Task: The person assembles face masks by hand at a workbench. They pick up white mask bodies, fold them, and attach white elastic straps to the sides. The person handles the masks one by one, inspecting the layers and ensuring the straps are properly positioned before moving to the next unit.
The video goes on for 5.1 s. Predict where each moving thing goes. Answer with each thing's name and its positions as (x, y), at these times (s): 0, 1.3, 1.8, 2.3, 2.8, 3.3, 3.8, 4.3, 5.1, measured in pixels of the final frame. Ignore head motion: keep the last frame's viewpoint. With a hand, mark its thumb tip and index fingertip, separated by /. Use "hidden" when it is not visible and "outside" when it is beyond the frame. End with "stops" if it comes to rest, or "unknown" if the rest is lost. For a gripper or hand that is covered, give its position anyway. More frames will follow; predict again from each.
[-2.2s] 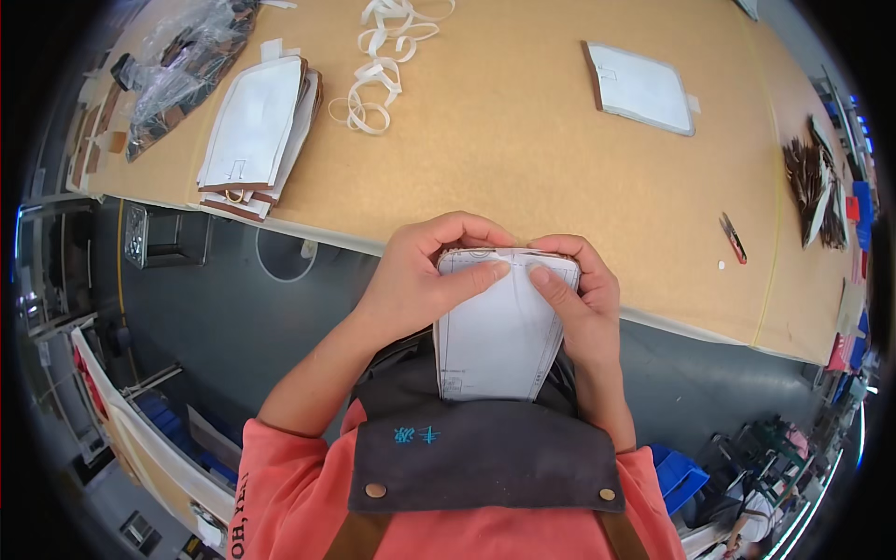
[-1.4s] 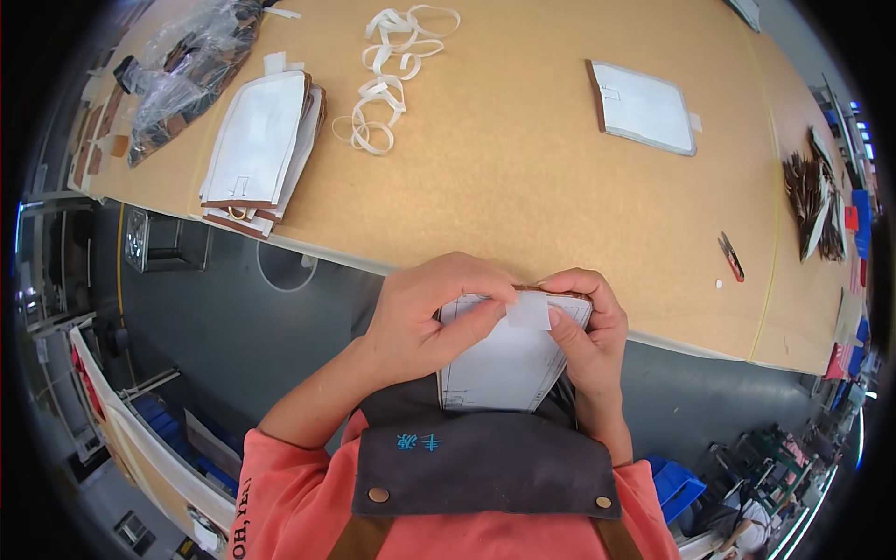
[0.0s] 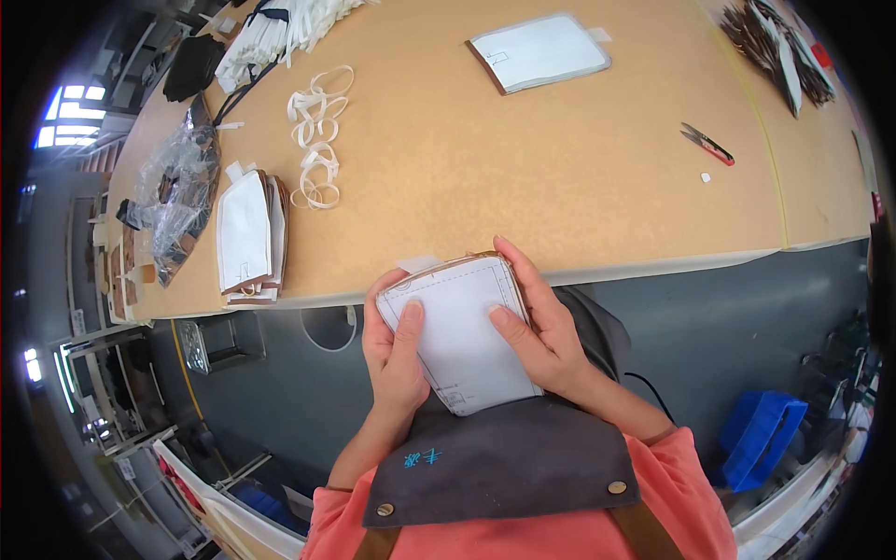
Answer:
white fabric panel with brown trim and tab: (456, 325) (446, 302) (442, 295) (437, 299) (442, 297) (448, 292) (512, 273) (504, 263) (508, 263)
stiff white template board with markings: (459, 336) (463, 313) hidden hidden hidden hidden (507, 298) (503, 291) (509, 286)
left hand: (412, 305)/(401, 270) (442, 349)/(456, 337) (440, 335)/(439, 323) (431, 326)/(426, 326) (443, 318)/(430, 312) (453, 322)/(440, 317) (470, 311)/(437, 281) (445, 304)/(425, 299) (460, 306)/(433, 307)
right hand: (496, 310)/(500, 239) (511, 322)/(493, 294) (509, 315)/(482, 295) (506, 317)/(475, 295) (496, 319)/(478, 290) (501, 318)/(489, 284) (552, 292)/(550, 250) (541, 291)/(542, 241) (533, 285)/(533, 244)

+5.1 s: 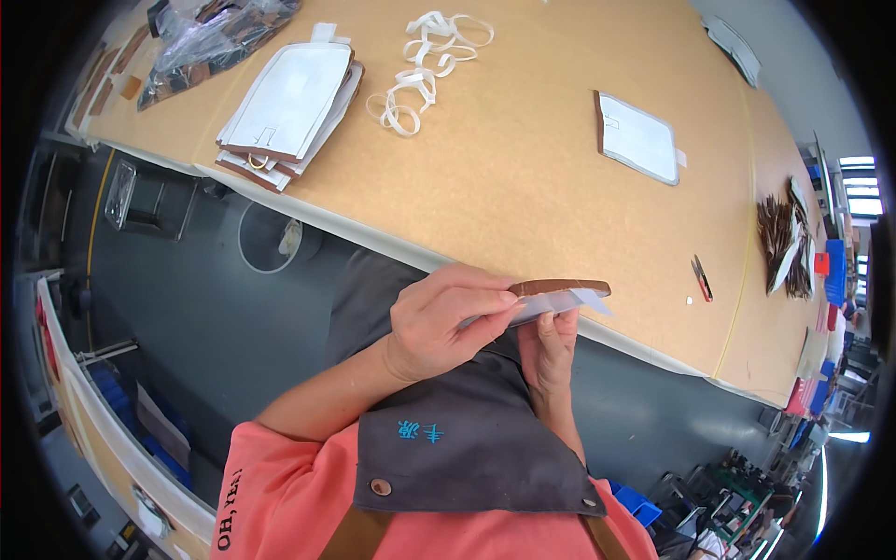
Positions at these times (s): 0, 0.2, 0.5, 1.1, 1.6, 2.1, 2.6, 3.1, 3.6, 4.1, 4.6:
white fabric panel with brown trim and tab: (553, 287) (542, 281) (528, 301) (528, 317) (517, 317) (597, 212) (533, 264) (499, 269) (493, 286) (549, 258) (574, 268)
stiff white template board with markings: (543, 305) (527, 302) (539, 315) hidden hidden (596, 214) (533, 274) (499, 269) (493, 286) (551, 260) (580, 287)
left hand: (512, 304)/(506, 295) (491, 292)/(487, 283) (493, 309)/(514, 277) (507, 325)/(532, 322) (495, 318)/(528, 323) (521, 253)/(489, 170) (498, 255)/(513, 219) (485, 230)/(465, 175) (473, 240)/(458, 188) (486, 272)/(475, 213) (524, 332)/(534, 285)
right hand: (545, 313)/(555, 278) (541, 309)/(548, 277) (533, 318)/(534, 295) (523, 323)/(514, 302) (509, 329)/(506, 306) (619, 250)/(623, 220) (620, 299)/(655, 242) (531, 265)/(562, 209) (531, 265)/(562, 217) (582, 261)/(584, 242) (611, 287)/(602, 250)

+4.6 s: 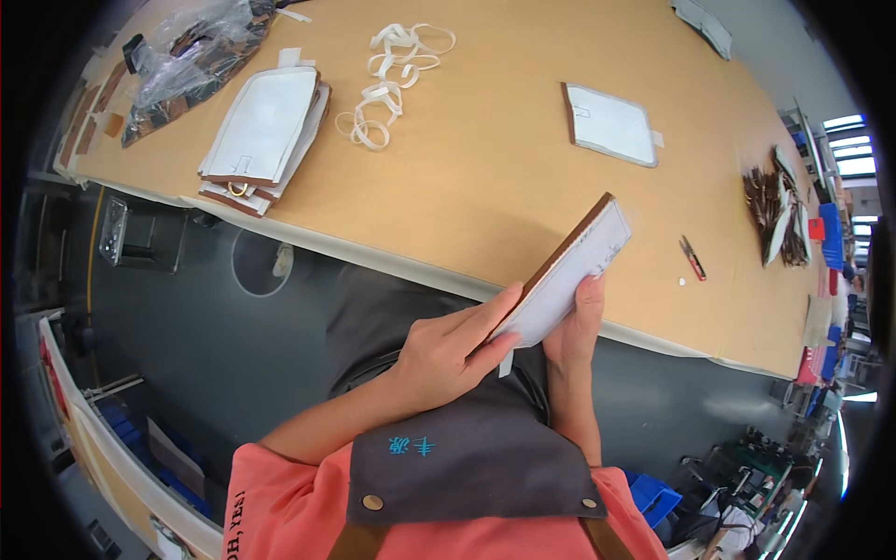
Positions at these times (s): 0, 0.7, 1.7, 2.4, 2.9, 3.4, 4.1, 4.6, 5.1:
white fabric panel with brown trim and tab: (554, 262) (566, 267) (560, 265) (562, 263) (562, 261) (552, 260) (541, 259) (512, 208) (503, 202)
stiff white template board with markings: (563, 280) (572, 285) (566, 271) (565, 266) (567, 266) (557, 264) (547, 265) (518, 208) (522, 190)
left hand: (509, 330)/(512, 283) (491, 338)/(500, 303) (474, 309)/(481, 276) (482, 296)/(472, 257) (478, 282)/(481, 248) (469, 279)/(477, 256) (475, 270)/(473, 248) (470, 243)/(469, 222) (479, 245)/(474, 241)
right hand: (595, 277)/(584, 242) (608, 282)/(602, 252) (606, 281)/(614, 252) (605, 282)/(616, 258) (607, 278)/(605, 253) (591, 270)/(594, 251) (586, 262)/(575, 243) (568, 222)/(598, 192) (497, 259)/(502, 197)

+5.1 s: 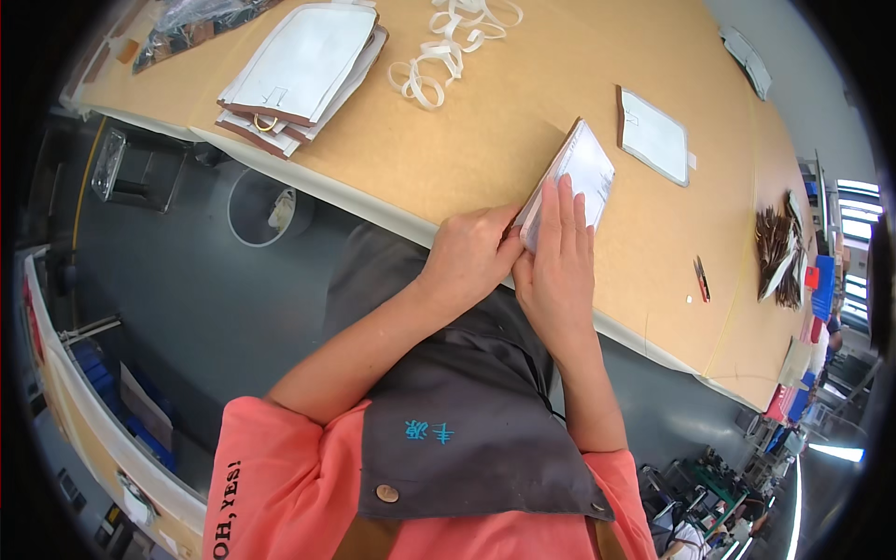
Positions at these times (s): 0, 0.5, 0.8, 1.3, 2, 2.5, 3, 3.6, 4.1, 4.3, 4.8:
white fabric panel with brown trim and tab: (549, 189) (563, 202) (553, 194) (544, 185) (478, 173) (510, 199) (508, 201) (497, 206) (488, 209) (490, 213) (497, 211)
stiff white template board with markings: (574, 182) (602, 195) (584, 190) (605, 202) (535, 182) (636, 127) (673, 249) (661, 255) stops
left hand: (518, 228)/(512, 222) (522, 226)/(522, 213) (528, 229)/(524, 198) (514, 226)/(513, 196) (501, 238)/(522, 210) (508, 246)/(520, 191) (510, 247)/(525, 195) (538, 158)/(548, 140) (530, 170)/(539, 154) (534, 165)/(545, 150) (539, 167)/(551, 154)
right hand: (532, 245)/(552, 184) (590, 251)/(614, 213) (569, 245)/(601, 207) (609, 250)/(632, 224) (532, 242)/(524, 201) (670, 171)/(683, 145) (657, 290)/(660, 259) (571, 181)/(575, 167) (554, 167)/(560, 163) (556, 164)/(563, 162) (564, 200)/(570, 193)

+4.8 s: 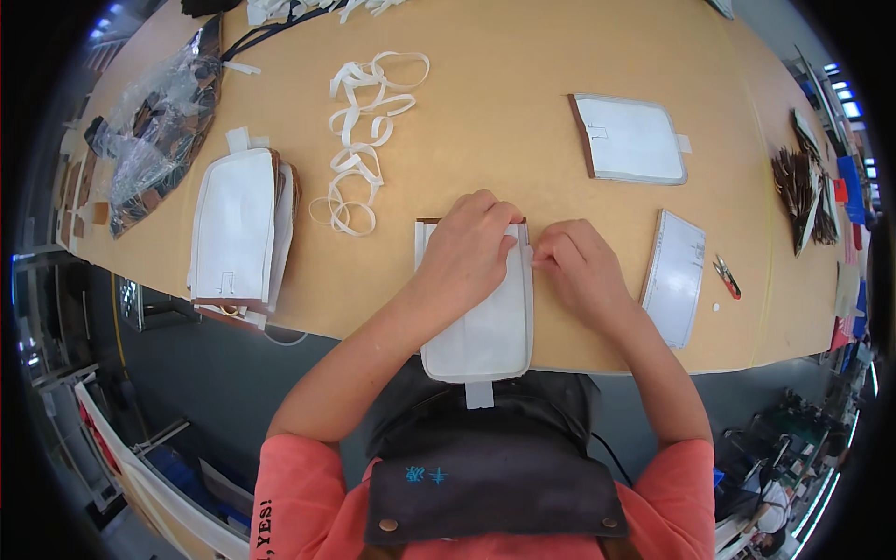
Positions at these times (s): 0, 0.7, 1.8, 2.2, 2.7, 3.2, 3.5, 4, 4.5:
thin white tape backing strip: hidden hidden hidden hidden hidden hidden hidden (425, 272) (451, 246)
left hand: (507, 238)/(515, 219) (521, 268)/(511, 255) (513, 234)/(507, 227) (511, 233)/(504, 224) (509, 227)/(501, 220) (515, 223)/(499, 217) (510, 208)/(500, 201) (422, 251)/(409, 235) (449, 260)/(445, 240)
right hand: (544, 264)/(547, 258) (550, 301)/(543, 277) (527, 339)/(520, 309) (527, 338)/(520, 310) (530, 338)/(521, 313) (529, 333)/(521, 311) (527, 329)/(521, 307) (524, 313)/(520, 282) (478, 239)/(477, 213)

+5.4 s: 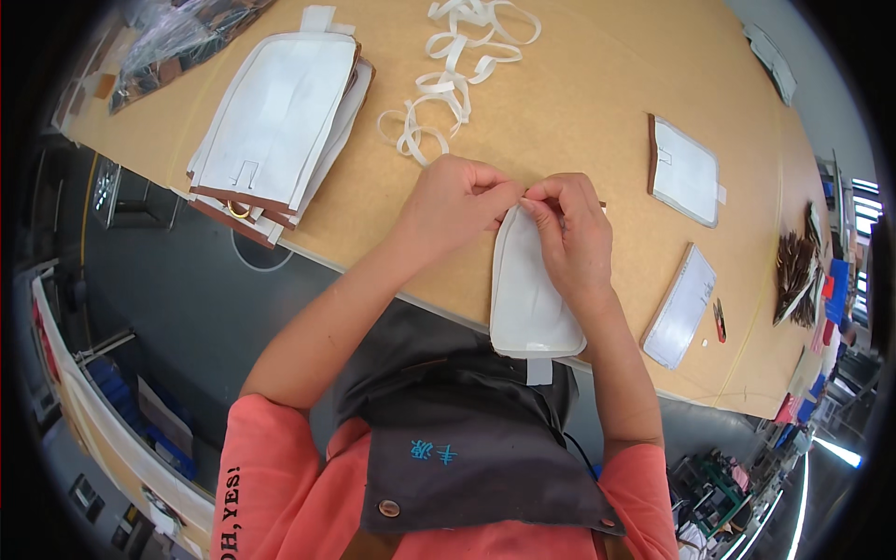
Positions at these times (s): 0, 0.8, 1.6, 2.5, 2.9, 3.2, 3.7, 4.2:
white fabric panel with brown trim and tab: (536, 277) (544, 244) (556, 241) (555, 231) stops
thin white tape backing strip: (504, 231) (534, 247) (539, 315) (538, 240) (524, 229) (552, 243) (548, 245) (540, 245)
left hand: (513, 189)/(515, 199) (516, 155)/(515, 164) (526, 191)/(532, 185) (487, 330)/(499, 295) stops
right hand: (529, 201)/(538, 196) (538, 267)/(559, 256) (536, 320)/(535, 316) (514, 252)/(513, 227) (515, 250)/(518, 229) (514, 261)/(520, 248) stops

